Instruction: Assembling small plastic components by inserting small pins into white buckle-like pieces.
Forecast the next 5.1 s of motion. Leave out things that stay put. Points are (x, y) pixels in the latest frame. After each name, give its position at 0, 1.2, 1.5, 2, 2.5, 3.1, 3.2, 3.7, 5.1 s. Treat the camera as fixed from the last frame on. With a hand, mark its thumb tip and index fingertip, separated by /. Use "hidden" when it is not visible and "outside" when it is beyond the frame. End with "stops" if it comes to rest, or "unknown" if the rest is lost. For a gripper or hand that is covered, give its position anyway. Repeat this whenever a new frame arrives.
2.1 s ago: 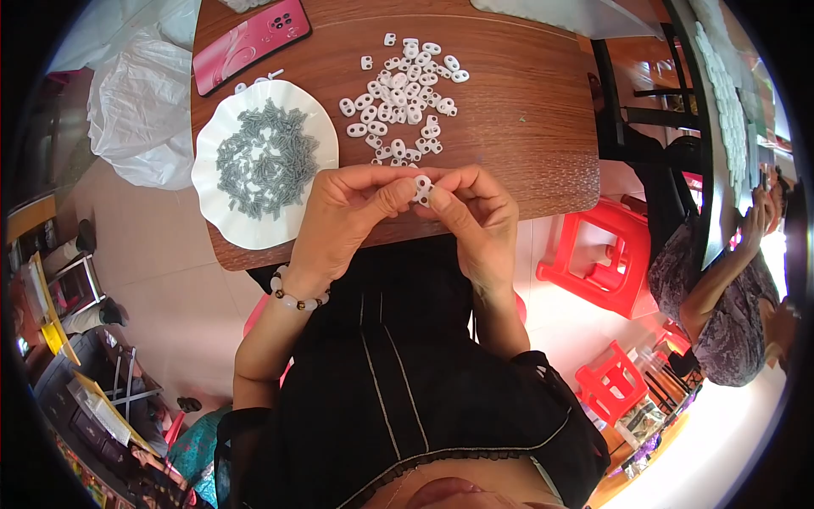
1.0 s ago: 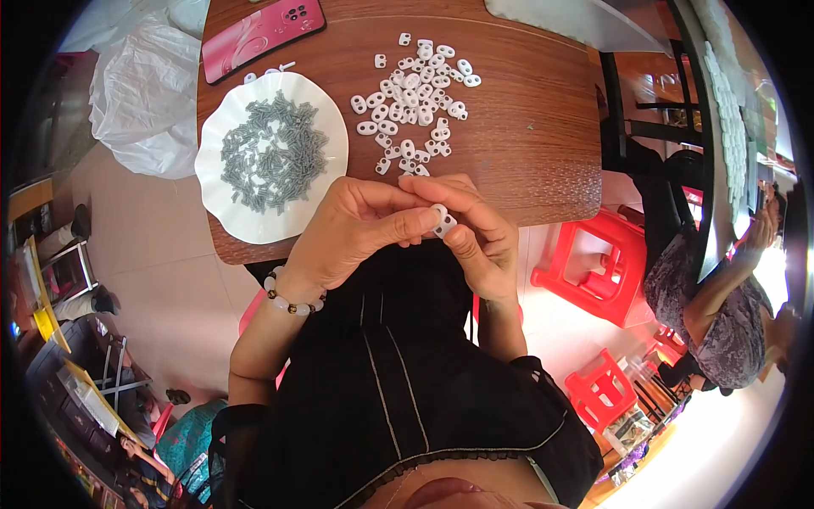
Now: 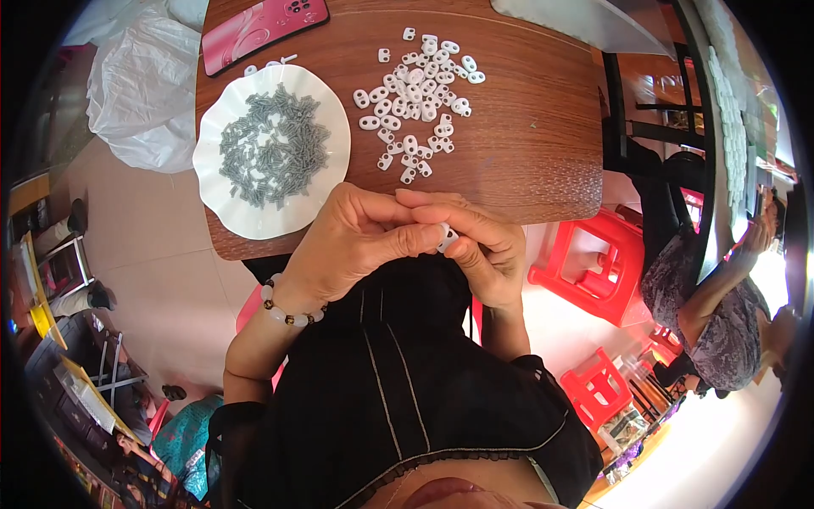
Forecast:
white plastic cord lock assembly: (445, 237) (446, 200) (449, 198) (443, 193) (530, 80) hidden hidden hidden hidden
white oval cord lock housing: hidden hidden hidden hidden hidden hidden hidden (412, 146) (363, 198)
left hand: (433, 234)/(442, 228) (433, 208)/(443, 201) (437, 204)/(448, 192) (435, 201)/(443, 187) (412, 193)/(428, 195) (370, 198)/(388, 204) (377, 198)/(393, 205) (386, 194)/(400, 190) (360, 191)/(373, 187)
right hand: (452, 248)/(421, 211) (460, 207)/(420, 176) (473, 209)/(429, 164) (446, 215)/(438, 166) (527, 87)/(529, 62) (468, 98)/(474, 81) (435, 138)/(441, 119) (416, 153)/(424, 138) (434, 172)/(439, 164)

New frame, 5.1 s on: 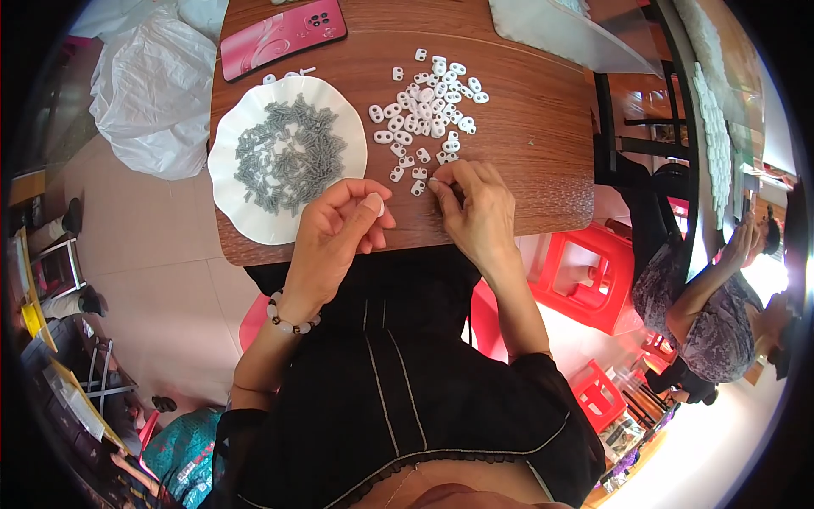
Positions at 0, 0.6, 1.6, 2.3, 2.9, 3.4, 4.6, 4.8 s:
white oval cord lock housing: (379, 206) (376, 194) (310, 164) hidden hidden hidden (296, 185) (288, 182)
small white two-hole insert: (434, 182) (442, 181) (416, 189) hidden hidden hidden hidden hidden
small gray metal spring: hidden hidden hidden hidden hidden (306, 147) (327, 170) (318, 166)
left hand: (376, 199)/(387, 196) (361, 187)/(384, 177) (323, 169)/(318, 161) (336, 173)/(333, 167) (290, 139)/(302, 148) (291, 140)/(306, 141) (320, 176)/(323, 174) (311, 169)/(314, 164)
right hand: (440, 185)/(446, 177) (440, 186)/(440, 172) (424, 181)/(421, 179) (396, 182)/(396, 182) (328, 160)/(323, 151) (309, 162)/(312, 160) (337, 183)/(336, 182) (333, 177)/(331, 175)

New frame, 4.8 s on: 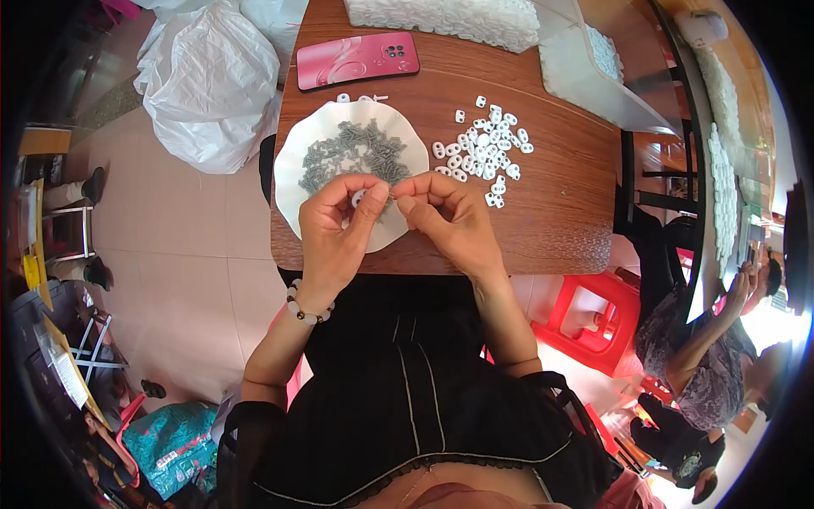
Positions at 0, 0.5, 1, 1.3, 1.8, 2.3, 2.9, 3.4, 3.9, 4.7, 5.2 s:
white oval cord lock housing: (359, 199) (343, 190) (421, 219) (440, 229) (440, 230) (440, 231) (437, 232) stops
small white two-hole insert: hidden (399, 189) (462, 227) (476, 236) (472, 240) (467, 238) stops
small gray metal spring: (389, 190) (421, 206) (452, 223) (469, 230) (468, 231) (466, 232) (464, 234) stops
left hand: (384, 192)/(385, 187) (362, 180)/(366, 179) (444, 216)/(444, 215) (463, 227)/(463, 226) unknown
right hand: (403, 202)/(398, 200) (393, 198)/(396, 188) (464, 229)/(459, 218) (484, 236)/(478, 228) (481, 237)/(478, 237) (476, 238)/(475, 238) (475, 238)/(474, 238) (474, 238)/(473, 239) (475, 239)/(473, 238) (473, 242)/(472, 241) (470, 244)/(470, 242)

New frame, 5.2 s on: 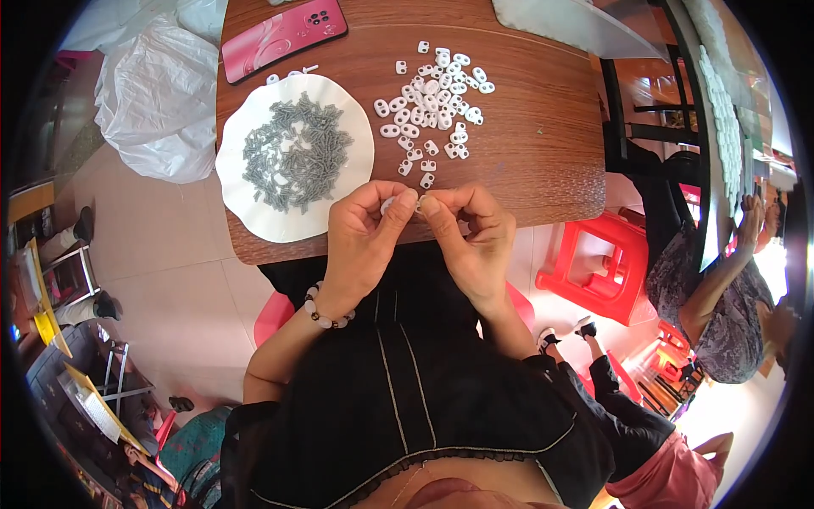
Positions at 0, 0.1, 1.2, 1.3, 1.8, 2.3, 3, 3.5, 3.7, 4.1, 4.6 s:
white oval cord lock housing: (387, 205) (387, 204) hidden hidden hidden hidden (400, 195) (404, 202) stops
small white two-hole insert: (421, 204) (427, 200) hidden hidden hidden hidden (444, 186) (454, 197) (449, 198) (445, 199) (440, 197)
small gray metal spring: (418, 200) (421, 198) hidden hidden hidden hidden (434, 186) (444, 195) (442, 197) (439, 198) (436, 195)
left hand: (412, 197)/(417, 198) (409, 192)/(416, 199) (414, 179)/(421, 183) (412, 181)/(422, 186) (395, 184)/(408, 190) (402, 183)/(408, 186) (425, 184)/(430, 186) (433, 195)/(435, 195) (433, 199)/(434, 197) (432, 195)/(432, 198) (429, 194)/(431, 196)
right hand: (429, 206)/(430, 203) (437, 199)/(436, 194) (442, 200)/(443, 188) (440, 201)/(442, 188) (432, 193)/(436, 183) (437, 194)/(442, 188) (452, 191)/(449, 173) (462, 198)/(462, 187) (459, 200)/(459, 190) (455, 203)/(456, 193) (447, 200)/(448, 192)

